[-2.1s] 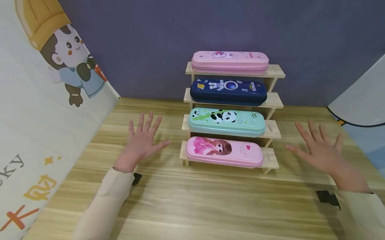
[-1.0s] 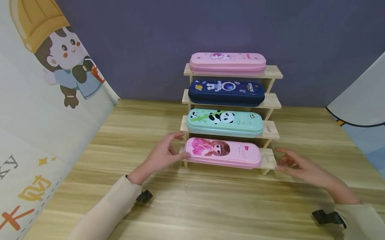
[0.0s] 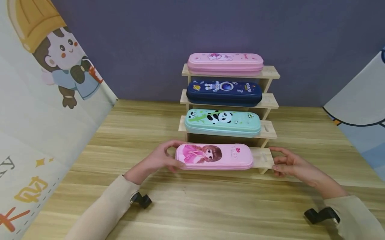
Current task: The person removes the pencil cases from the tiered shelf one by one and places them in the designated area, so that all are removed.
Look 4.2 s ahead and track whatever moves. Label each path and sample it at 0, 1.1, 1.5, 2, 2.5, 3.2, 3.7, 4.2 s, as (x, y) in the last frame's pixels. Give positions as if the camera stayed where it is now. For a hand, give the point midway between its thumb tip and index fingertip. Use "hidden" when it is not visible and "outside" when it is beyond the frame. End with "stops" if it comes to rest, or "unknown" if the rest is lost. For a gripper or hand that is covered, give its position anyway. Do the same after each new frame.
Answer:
pink pencil case with girl picture: (214, 156) (183, 157) (164, 148) (139, 120) (120, 112) (110, 109) (109, 115) (112, 115)
left hand: (187, 156) (153, 163) (132, 158) (115, 140) (103, 133) (99, 123) (98, 125) (101, 123)

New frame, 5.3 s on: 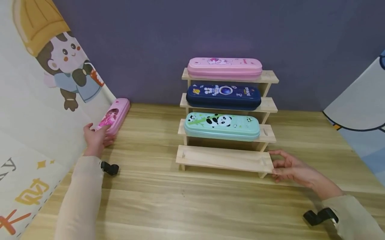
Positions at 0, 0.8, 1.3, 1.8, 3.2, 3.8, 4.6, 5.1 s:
mint green panda pencil case: (222, 126) (222, 126) (222, 126) (222, 127) (197, 123) (170, 113) (147, 110) (139, 117)
left hand: (99, 123) (143, 111) (176, 115) (193, 119) (168, 135) (146, 133) (131, 132) (128, 133)

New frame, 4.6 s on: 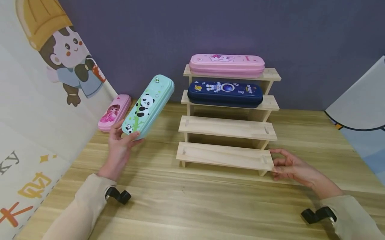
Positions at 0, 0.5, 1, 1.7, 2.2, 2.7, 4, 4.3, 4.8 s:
mint green panda pencil case: (149, 107) (140, 113) (138, 116) (133, 115) (133, 113) (133, 114) (137, 115) stops
left hand: (132, 128) (129, 129) (128, 128) (125, 124) (126, 121) (124, 123) (184, 90) (194, 87) (201, 87)

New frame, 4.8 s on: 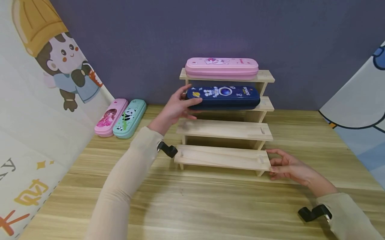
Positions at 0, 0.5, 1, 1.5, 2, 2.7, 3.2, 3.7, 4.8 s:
navy astronaut pencil case: (223, 97) (222, 97) (221, 99) (213, 104) (199, 106) (169, 103) (153, 103) (145, 108) (149, 120)
left hand: (197, 90) (198, 93) (196, 95) (186, 104) (173, 111) (145, 115) (131, 115) (128, 122) (138, 129)

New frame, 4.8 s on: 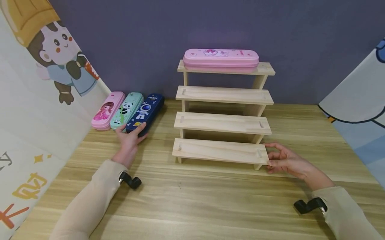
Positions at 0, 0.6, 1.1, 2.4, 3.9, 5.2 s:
pink bunny pencil case: (221, 58) (221, 58) (221, 58) (221, 58) (221, 58) (216, 68)
left hand: (136, 124) (136, 125) (137, 122) (131, 124) (168, 67) (194, 60)
right hand: (269, 154) (269, 154) (269, 155) (269, 154) (269, 154) (263, 160)

